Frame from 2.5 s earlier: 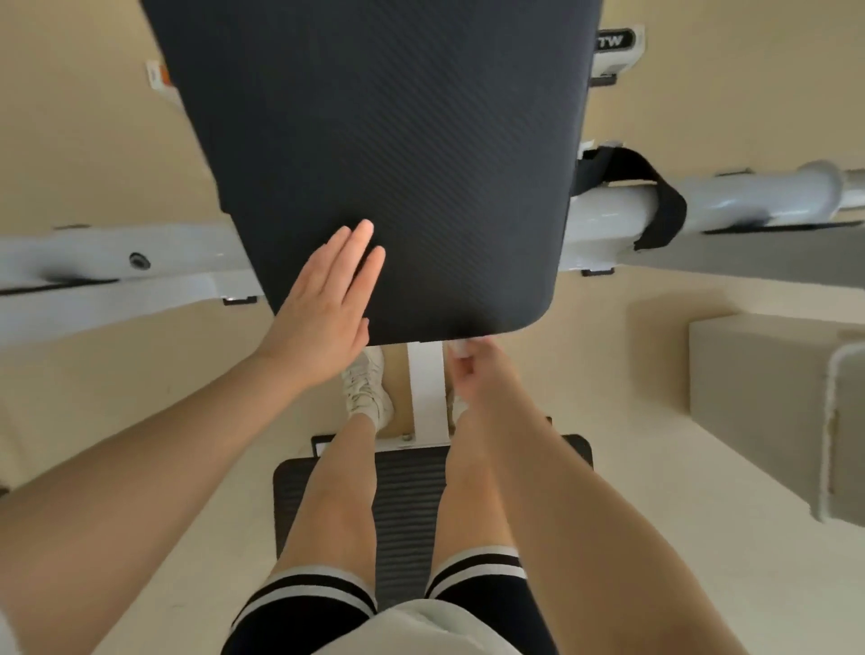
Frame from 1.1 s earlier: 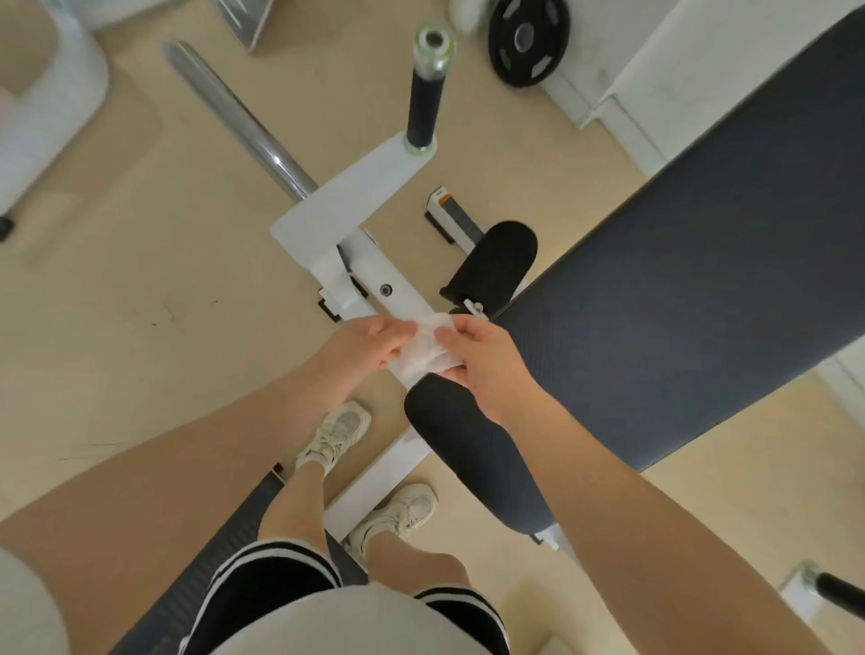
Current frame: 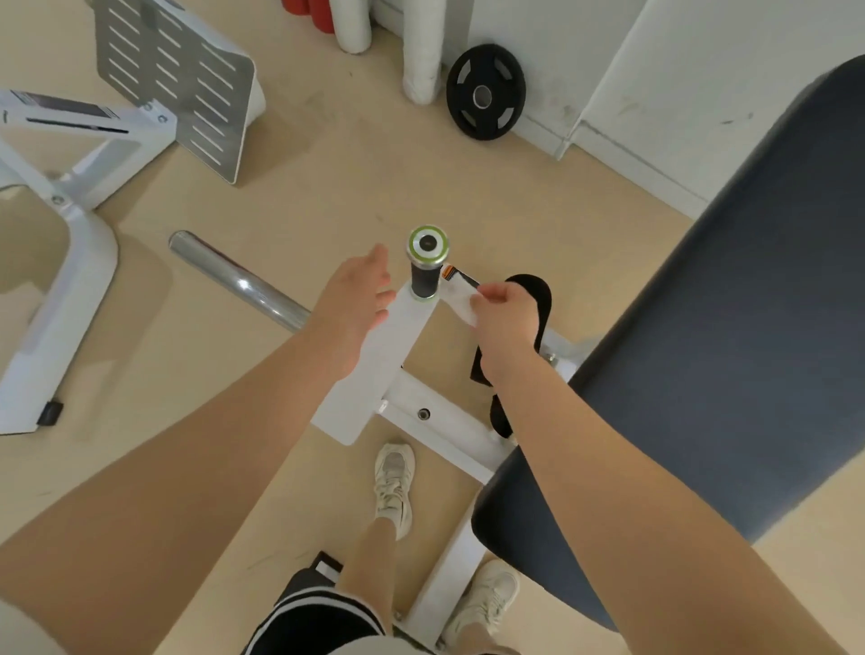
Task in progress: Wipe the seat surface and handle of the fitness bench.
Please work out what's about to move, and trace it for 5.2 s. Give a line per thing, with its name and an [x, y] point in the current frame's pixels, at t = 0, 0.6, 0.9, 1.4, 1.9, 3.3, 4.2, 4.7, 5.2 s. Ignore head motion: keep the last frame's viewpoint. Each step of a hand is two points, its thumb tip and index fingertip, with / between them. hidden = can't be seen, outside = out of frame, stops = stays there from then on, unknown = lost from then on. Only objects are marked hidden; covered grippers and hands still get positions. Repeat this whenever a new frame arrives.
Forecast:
white wet wipe: [459, 298] [440, 280] [448, 280] [457, 270] [406, 250] [395, 275] [465, 257] [826, 500] outside
left hand: [391, 254]/[397, 273] [436, 253]/[436, 267] [435, 253]/[436, 261] [440, 258]/[433, 254] [428, 254]/[394, 258] [364, 264]/[386, 274] [427, 241]/[416, 208] [847, 485]/[832, 489] outside
right hand: [479, 296]/[477, 284] [446, 278]/[430, 266] [439, 270]/[429, 252] [440, 256]/[427, 244] [430, 253]/[416, 249] [408, 265]/[397, 267] [481, 271]/[475, 250] [862, 492]/outside outside

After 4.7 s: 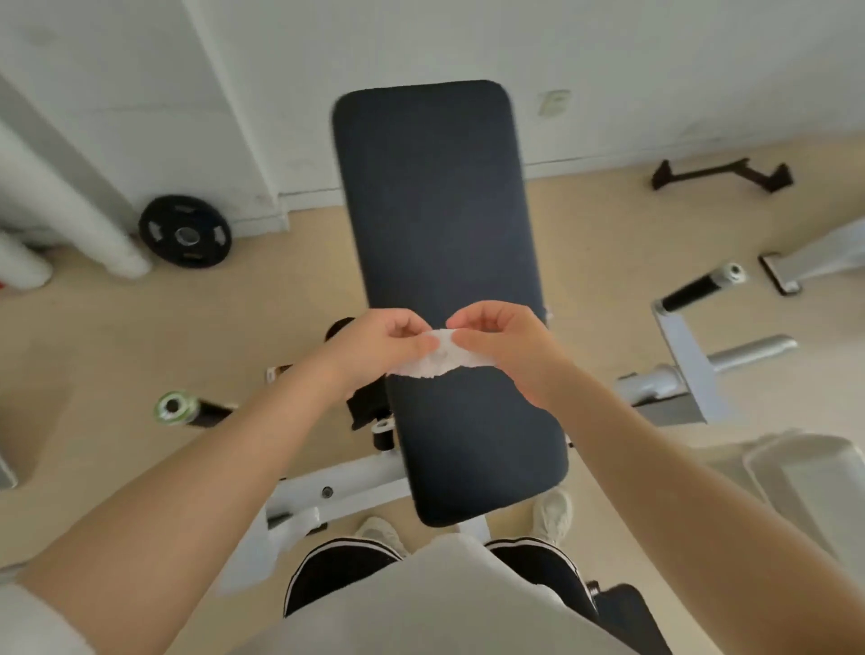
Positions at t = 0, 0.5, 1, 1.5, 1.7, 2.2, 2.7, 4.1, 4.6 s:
white wet wipe: [441, 354] [714, 291] [729, 319] [740, 279] [701, 306] [706, 313] [711, 320] [679, 288] [774, 293]
left hand: [441, 340]/[440, 347] [724, 261]/[729, 283] [731, 253]/[713, 260] [745, 272]/[722, 272] [731, 274]/[717, 272] [750, 268]/[693, 276] [718, 277]/[712, 279] [673, 293]/[688, 286] [754, 267]/[771, 276]
right hand: [451, 336]/[447, 330] [721, 272]/[717, 276] [741, 310]/[738, 312] [738, 273]/[743, 265] [695, 297]/[695, 290] [685, 285]/[678, 284] [708, 312]/[710, 309] [679, 281]/[681, 282] [770, 280]/[776, 275]

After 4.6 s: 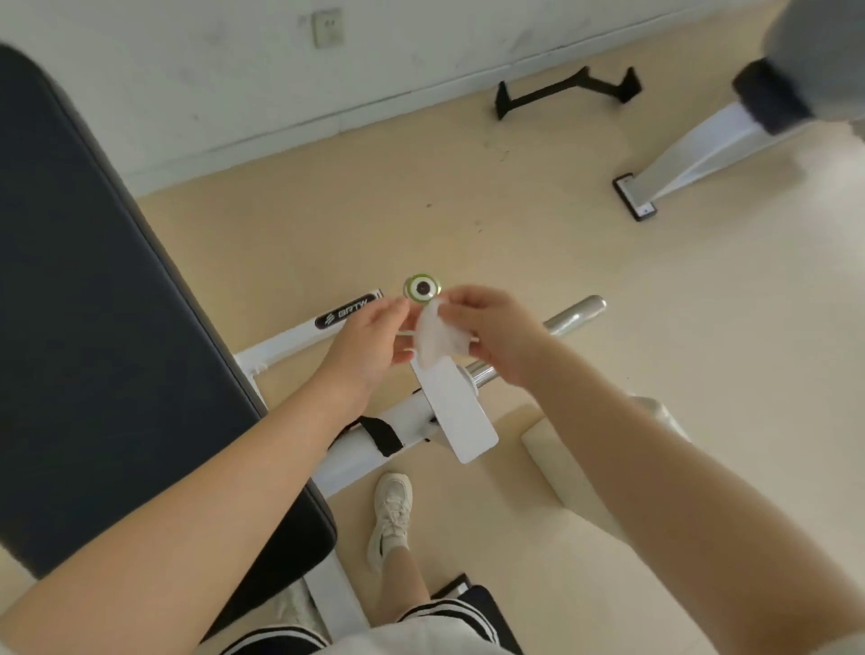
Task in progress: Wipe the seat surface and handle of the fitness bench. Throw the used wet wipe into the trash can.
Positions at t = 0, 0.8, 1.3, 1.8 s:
white wet wipe: [437, 335] [740, 628] [822, 592] [699, 518]
left hand: [407, 301]/[428, 311] [742, 609]/[773, 635] [763, 528]/[770, 498] [647, 443]/[705, 450]
right hand: [437, 313]/[432, 309] [735, 608]/[739, 606] [827, 582]/[826, 592] [705, 520]/[708, 523]

